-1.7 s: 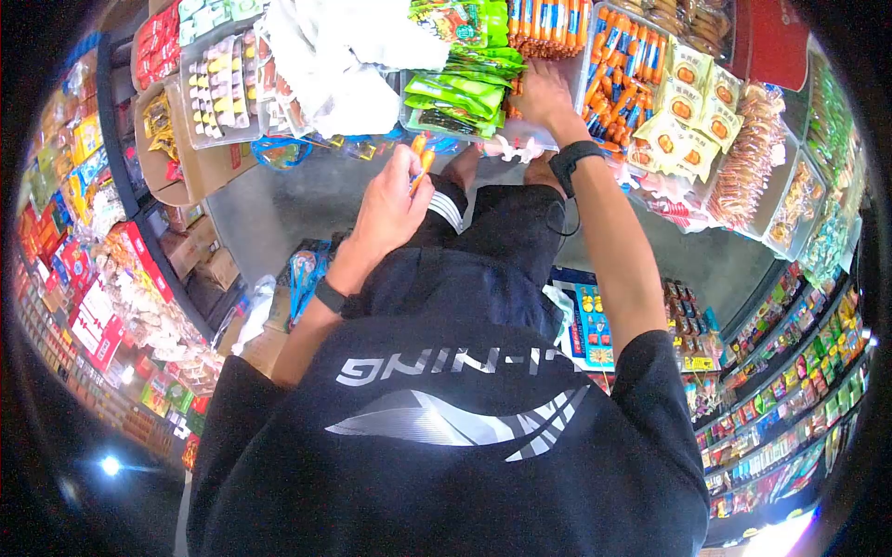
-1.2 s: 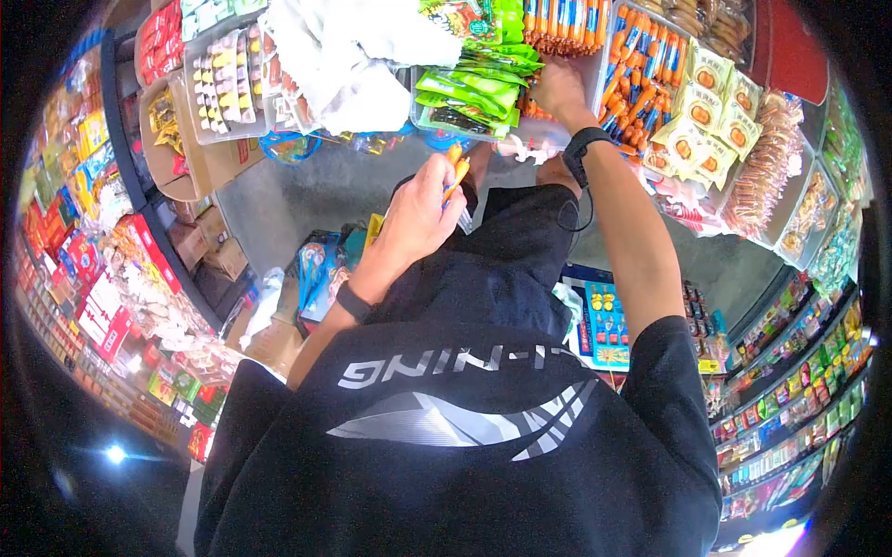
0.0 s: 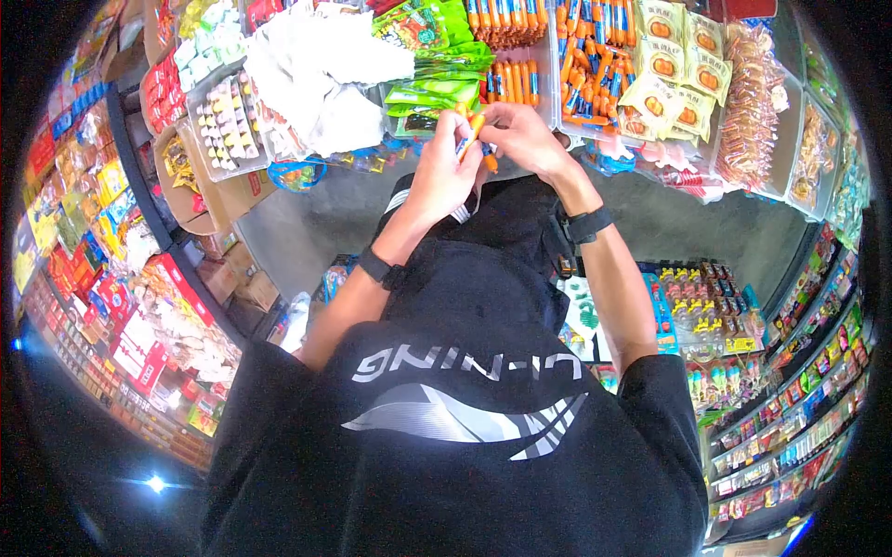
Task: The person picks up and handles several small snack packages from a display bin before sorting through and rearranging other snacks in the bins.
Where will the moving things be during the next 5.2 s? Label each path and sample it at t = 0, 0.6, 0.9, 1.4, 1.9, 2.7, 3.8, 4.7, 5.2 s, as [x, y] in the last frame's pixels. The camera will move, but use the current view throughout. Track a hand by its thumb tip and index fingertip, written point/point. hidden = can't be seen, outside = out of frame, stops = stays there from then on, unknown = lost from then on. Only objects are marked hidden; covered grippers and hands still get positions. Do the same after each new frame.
small bunch of orange sausage sticks: [467, 132] [434, 139] [427, 144] [436, 151] [438, 149] [457, 119] hidden hidden hidden
left hand: [476, 145]/[464, 133] [445, 152]/[431, 147] [439, 157]/[425, 151] [446, 163]/[434, 157] [447, 167]/[436, 158] [467, 131]/[453, 123] [528, 91]/[524, 87] [527, 81]/[512, 55] [533, 93]/[524, 66]
right hand: [476, 130]/[475, 129] [493, 68]/[505, 67] [500, 77]/[508, 69] [501, 88]/[505, 74] [502, 97]/[501, 62] [506, 71]/[505, 48] [595, 188]/[593, 182] [588, 186]/[587, 179] [592, 100]/[597, 85]

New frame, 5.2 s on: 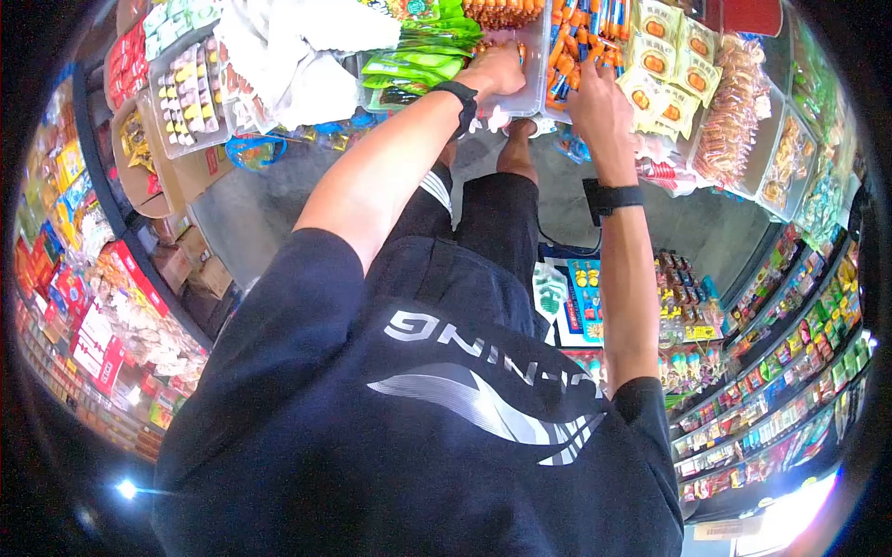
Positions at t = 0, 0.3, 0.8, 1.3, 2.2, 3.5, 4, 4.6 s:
orange sausage stick with blue label: hidden hidden hidden [569, 87] [564, 81] [490, 51] [501, 54] [498, 61]
left hand: [516, 75]/[509, 48] [515, 108]/[504, 74] [415, 125]/[405, 97] [418, 117]/[414, 99] [422, 108]/[415, 92] [407, 130]/[402, 114] [386, 146]/[378, 131] [394, 153]/[387, 135]
right hand: [582, 87]/[587, 73] [575, 87]/[579, 81] [559, 91]/[575, 82] [568, 94]/[576, 90] [564, 90]/[568, 79] [490, 47]/[500, 36] [481, 50]/[491, 37] [487, 58]/[499, 37]

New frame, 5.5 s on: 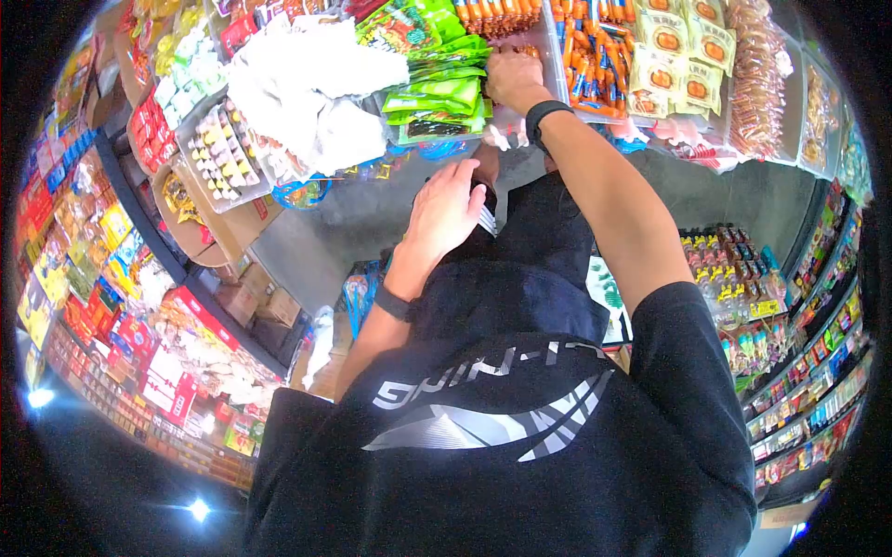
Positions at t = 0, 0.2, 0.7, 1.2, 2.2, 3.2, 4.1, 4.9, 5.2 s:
orange sausage stick with blue label: hidden hidden hidden hidden hidden hidden [563, 1] [511, 61] [493, 75]
left hand: [480, 188]/[471, 164] [479, 189]/[471, 165] [479, 189]/[469, 166] [474, 196]/[465, 173] [455, 194]/[446, 170] [454, 193]/[446, 170] [432, 206]/[422, 186] [444, 173]/[437, 150] [455, 192]/[449, 168]
right hand: [495, 79]/[499, 63] [495, 84]/[499, 58] [504, 86]/[490, 54] [499, 93]/[491, 57] [504, 95]/[501, 50] [501, 95]/[500, 52] outside [504, 72]/[511, 64] [494, 92]/[488, 87]

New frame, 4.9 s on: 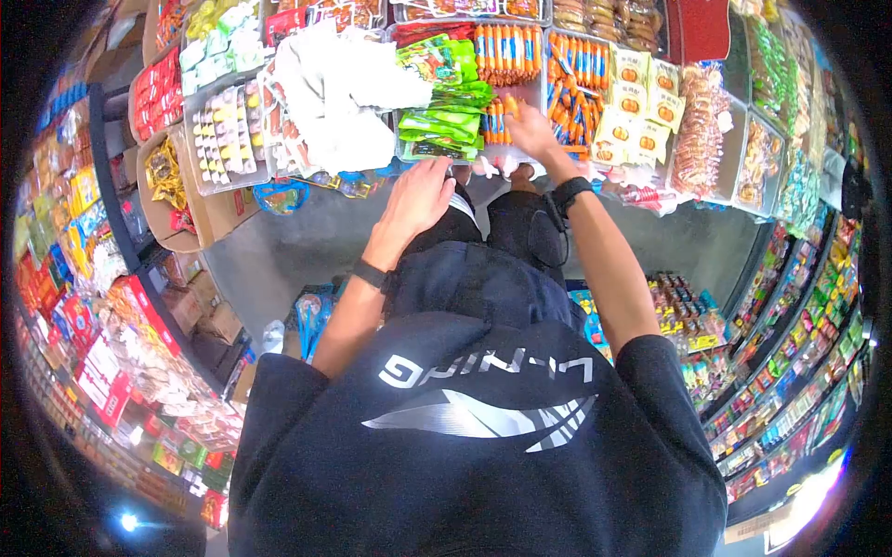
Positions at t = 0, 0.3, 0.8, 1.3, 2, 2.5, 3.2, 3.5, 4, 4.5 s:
orange sausage stick with blue label: [510, 107] [489, 116] [489, 129] [497, 119] hidden hidden hidden hidden hidden hidden
left hand: [450, 182]/[447, 164] [453, 201]/[450, 182] [438, 210]/[433, 192] [440, 215]/[435, 198] [436, 219]/[431, 201] stops
right hand: [505, 114]/[509, 110] [488, 130]/[481, 126] [491, 126]/[495, 131] [499, 110]/[507, 121] [494, 108]/[501, 104] [491, 132]/[495, 128] [489, 116]/[494, 108] [502, 105]/[503, 92] [496, 116]/[505, 104] [499, 119]/[506, 118]

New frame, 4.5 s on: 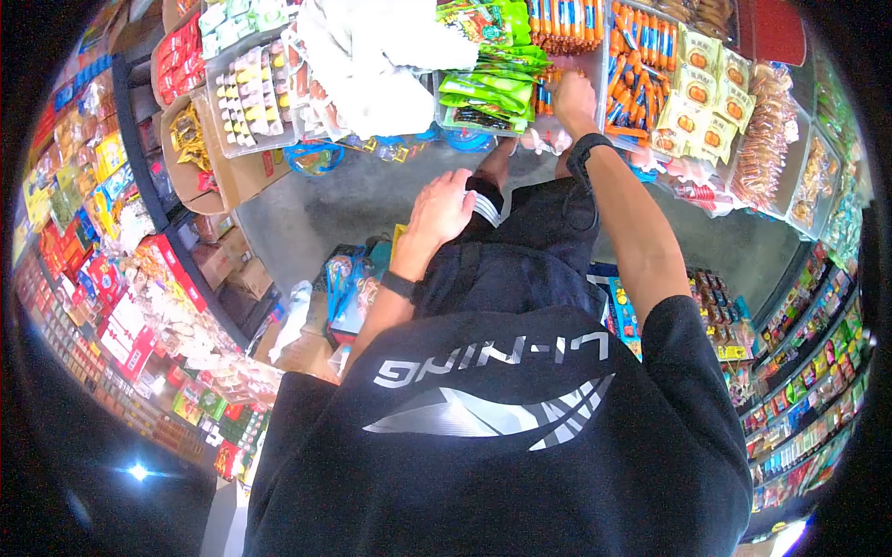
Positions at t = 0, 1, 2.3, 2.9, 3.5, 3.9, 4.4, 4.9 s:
left hand: [470, 195]/[465, 176] [473, 165]/[466, 145] [575, 89]/[571, 84] [589, 93]/[584, 100] [592, 97]/[584, 110] [548, 145]/[547, 135] [544, 195]/[543, 183] [475, 181]/[480, 171]
right hand: [553, 89]/[561, 90] [567, 103]/[573, 105] [579, 98]/[597, 93] [603, 118]/[611, 114] [658, 134]/[662, 133] [624, 48]/[655, 40] [603, 27]/[648, 20] [621, 23]/[643, 26]

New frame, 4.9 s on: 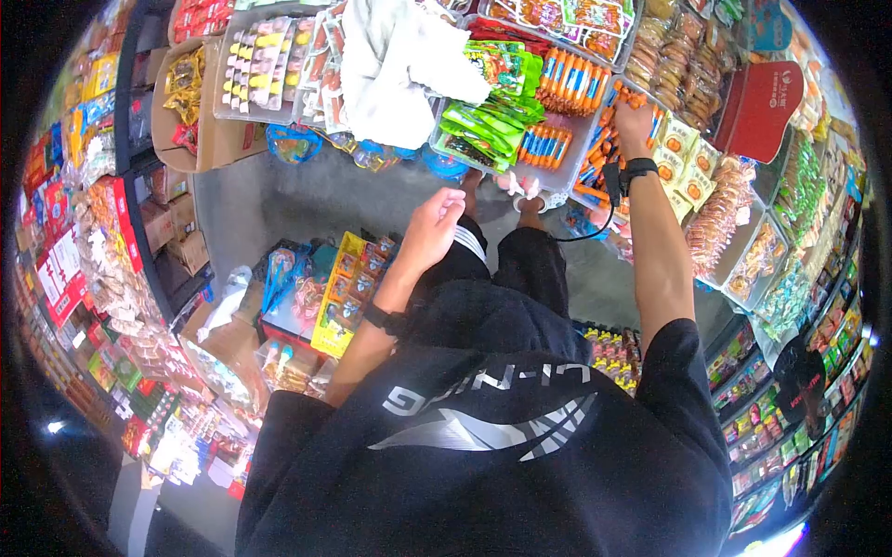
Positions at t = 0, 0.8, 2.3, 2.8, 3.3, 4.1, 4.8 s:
handful of orange sausage sticks: [630, 100] [575, 167] [538, 148] stops
left hand: [458, 205]/[462, 197] [563, 141]/[592, 160] [427, 145]/[445, 151] [426, 147]/[445, 151] [432, 158]/[451, 163] unknown
right hand: [617, 100]/[635, 106] [554, 158]/[573, 145] [523, 146]/[543, 151] [536, 141]/[548, 150] [546, 148]/[556, 153] [527, 137]/[538, 142] [552, 121]/[554, 128]

